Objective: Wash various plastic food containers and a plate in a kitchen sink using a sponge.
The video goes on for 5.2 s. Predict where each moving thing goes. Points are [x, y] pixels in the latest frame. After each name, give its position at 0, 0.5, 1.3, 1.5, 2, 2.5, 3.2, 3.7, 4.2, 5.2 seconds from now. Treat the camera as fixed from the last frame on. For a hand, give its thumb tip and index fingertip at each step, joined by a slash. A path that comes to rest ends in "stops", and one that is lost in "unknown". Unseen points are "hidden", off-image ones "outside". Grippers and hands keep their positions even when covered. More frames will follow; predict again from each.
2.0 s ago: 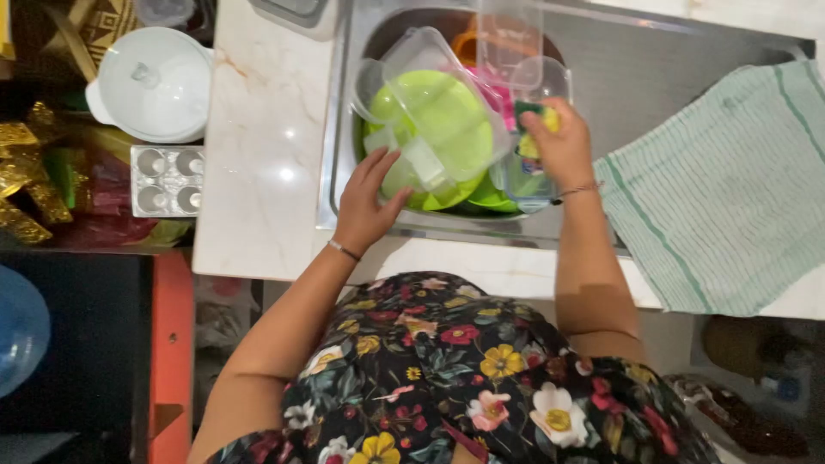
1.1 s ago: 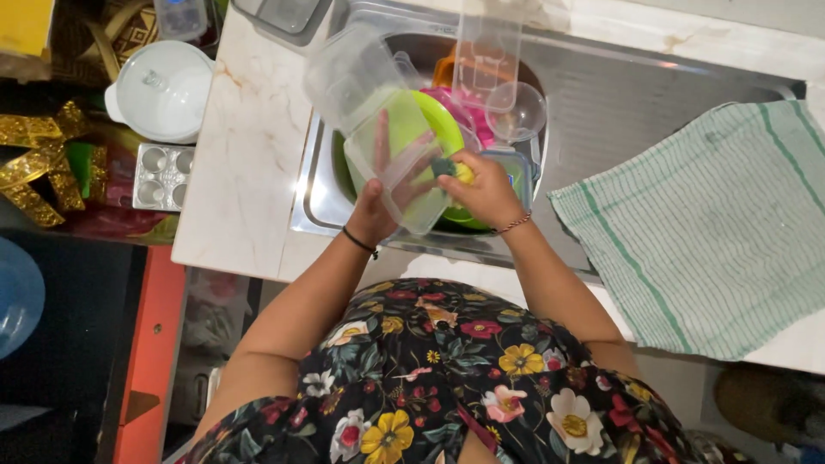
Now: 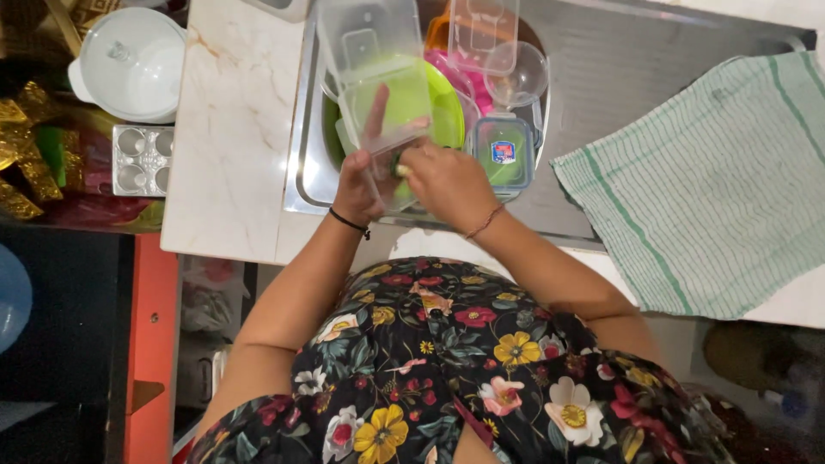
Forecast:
yellow and green sponge: [407, 162] [433, 175] [403, 156] [428, 146] [441, 112] [439, 123] [470, 144] [482, 96] [413, 147] [403, 153]
clear divided plastic container: [380, 101] [393, 110] [418, 134] [407, 146] [425, 169] [424, 174] [444, 174] [413, 150] [408, 117] [386, 101]
left hand: [363, 157]/[384, 88] [375, 157]/[395, 100] [398, 181]/[419, 173] [384, 183]/[403, 143] [407, 214]/[425, 154] [409, 223]/[428, 161] [365, 133]/[377, 102] [389, 107]/[396, 125] [375, 97]/[385, 110] [314, 84]/[331, 95]
right hand: [403, 180]/[406, 170] [430, 178]/[427, 164] [400, 164]/[396, 145] [432, 149]/[428, 129] [441, 120]/[435, 105] [437, 125]/[433, 111] [463, 159]/[461, 141] [466, 85]/[476, 91] [394, 163]/[404, 149] [397, 175]/[401, 158]

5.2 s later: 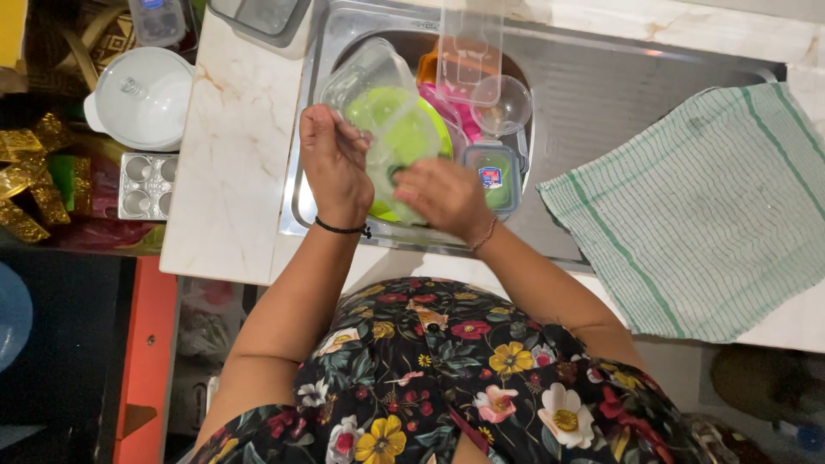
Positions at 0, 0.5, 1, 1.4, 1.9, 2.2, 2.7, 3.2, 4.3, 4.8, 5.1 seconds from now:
yellow and green sponge: [401, 174] [413, 177] [450, 148] [430, 161] [428, 159] [419, 168] [439, 173] [443, 159] [421, 155] [455, 157] [458, 160]
clear divided plastic container: [384, 126] [374, 126] [393, 155] [369, 127] [359, 108] [368, 109] [364, 112] [360, 103] [415, 181] [417, 181] [412, 162]
left hand: [317, 111]/[333, 120] [299, 111]/[315, 115] [317, 121]/[329, 132] [291, 95]/[305, 106] [278, 90]/[294, 101] [277, 90]/[296, 102] [267, 94]/[288, 104] [265, 100]/[283, 108] [402, 150]/[407, 161] [397, 147]/[402, 165] [368, 130]/[380, 146]
right hand: [395, 195]/[399, 179] [404, 196]/[404, 185] [453, 137]/[453, 133] [419, 167]/[424, 155] [426, 174]/[426, 161] [417, 185]/[420, 169] [449, 148]/[440, 137] [433, 154]/[448, 145] [413, 181]/[420, 160] [449, 140]/[450, 129] [411, 196]/[415, 181]

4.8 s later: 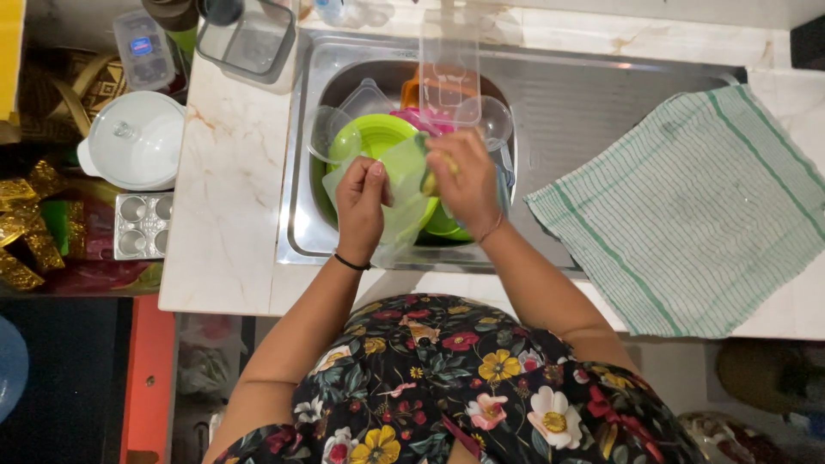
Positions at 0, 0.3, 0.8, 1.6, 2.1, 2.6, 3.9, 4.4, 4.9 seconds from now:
yellow and green sponge: [434, 170] [437, 172] [443, 176] [399, 173] [399, 194] [416, 185] [530, 95] [544, 73] [677, 279]
clear divided plastic container: [400, 196] [392, 178] [386, 191] [401, 203] [388, 178] [384, 179] [529, 37] [565, 59] [583, 66]
clear rectangular lid: [450, 68] [450, 68] [450, 68] [450, 68] [450, 68] [450, 68] [450, 68] [441, 86] [372, 93]
green striped dish towel: [675, 213] [675, 213] [675, 213] [675, 213] [675, 213] [675, 213] [675, 213] [675, 213] [716, 205]
left hand: [378, 165]/[385, 181] [348, 151]/[361, 165] [346, 155]/[355, 169] [375, 163]/[383, 178] [340, 149]/[355, 167] [334, 156]/[348, 167] [426, 109]/[398, 115] [401, 103]/[395, 112] [300, 132]/[298, 135]
right hand: [427, 154]/[426, 144] [395, 210]/[397, 195] [445, 166]/[444, 159] [397, 188]/[395, 164] [394, 220]/[392, 204] [406, 192]/[409, 177] [524, 94]/[528, 87] [528, 74]/[541, 54] [652, 255]/[699, 237]

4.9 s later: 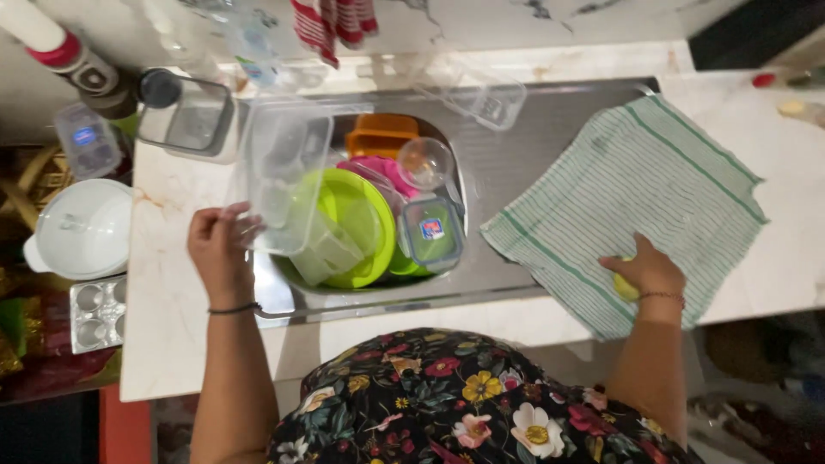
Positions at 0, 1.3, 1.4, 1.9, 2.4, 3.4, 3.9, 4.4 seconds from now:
yellow and green sponge: [625, 280] [573, 199] [513, 214] [346, 229] [350, 228] [337, 221] [333, 268] [332, 262]
clear rectangular lid: [284, 174] [332, 238] [344, 241] [338, 225] [350, 238] [336, 239] [338, 232] [328, 228]
green striped dish towel: [632, 213] [536, 323] stops
left hand: [230, 213]/[229, 215] [284, 253]/[290, 222] [299, 255]/[307, 222] [284, 247]/[305, 217] [302, 257]/[321, 232] [291, 254]/[311, 228] [286, 252]/[307, 226] [272, 251]/[293, 220]
right hand: [597, 261]/[636, 236] [572, 177]/[580, 179] [531, 174]/[524, 181] [321, 271]/[307, 233] [341, 217]/[338, 205] [343, 240]/[323, 223] [350, 274]/[326, 266] [351, 274]/[326, 276]

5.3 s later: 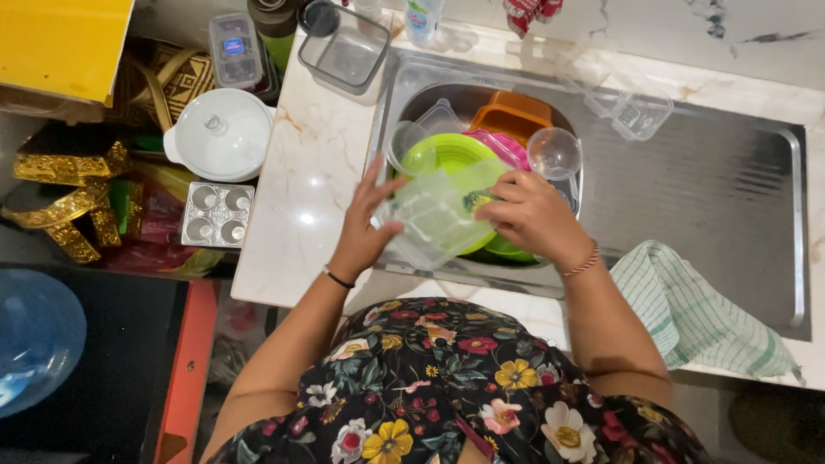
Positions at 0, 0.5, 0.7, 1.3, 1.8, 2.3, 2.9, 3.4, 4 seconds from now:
yellow and green sponge: [481, 202] [481, 199] [533, 160] [492, 153] [470, 176] [437, 198] [508, 178] [474, 226] [461, 237]
clear rectangular lid: [445, 213] [454, 236] [467, 229] [452, 193] [451, 197] [446, 197] [350, 173] [321, 174] [322, 185]
left hand: [401, 217]/[390, 172] [435, 270]/[454, 229] [419, 237]/[442, 208] [384, 190]/[418, 169] [382, 195]/[416, 175] [370, 198]/[404, 177] [265, 208]/[289, 177] [260, 199]/[270, 177] [394, 209]/[374, 175]
right hand: [495, 218]/[480, 212] [493, 222]/[483, 213] [541, 158]/[539, 162] [472, 165]/[482, 149] [455, 183]/[465, 169] [429, 201]/[436, 183] [513, 159]/[512, 158] [461, 220]/[468, 187] [449, 235]/[454, 227]

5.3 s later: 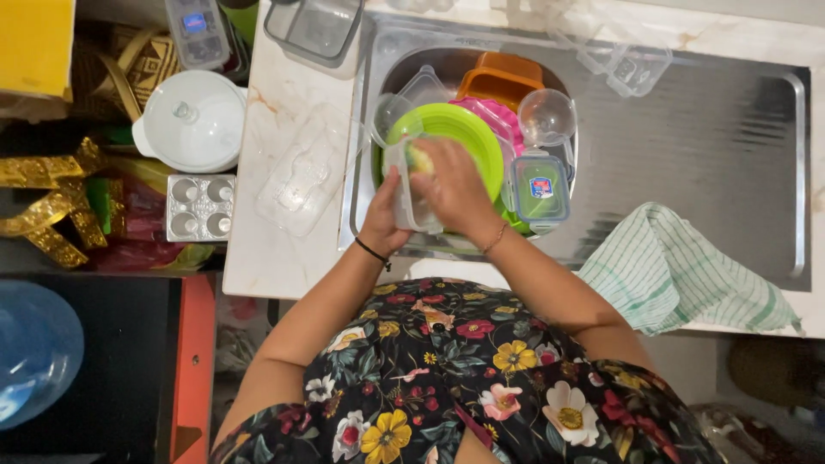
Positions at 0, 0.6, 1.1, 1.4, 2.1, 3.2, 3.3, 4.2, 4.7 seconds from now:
yellow and green sponge: [419, 160] [403, 193] [406, 199] [422, 177] [445, 184] [467, 145] [428, 168] [421, 167] [473, 175]
small clear plastic container: [415, 183] [405, 168] [402, 171] [420, 170] [422, 176] [416, 191] [413, 194] [401, 144] [408, 155]
left hand: [390, 166]/[414, 145] [374, 149]/[390, 117] [373, 155]/[388, 121] [403, 173]/[402, 124] [365, 157]/[384, 122] [402, 164]/[410, 184] [412, 171]/[417, 190] [386, 131]/[405, 145] [351, 128]/[393, 117]
right hand: [419, 171]/[422, 151] [408, 187]/[404, 175] [410, 199]/[404, 188] [424, 162]/[418, 148] [433, 195]/[430, 174] [457, 139]/[462, 139] [434, 156]/[439, 153] [414, 187]/[416, 179] [463, 173]/[465, 173]

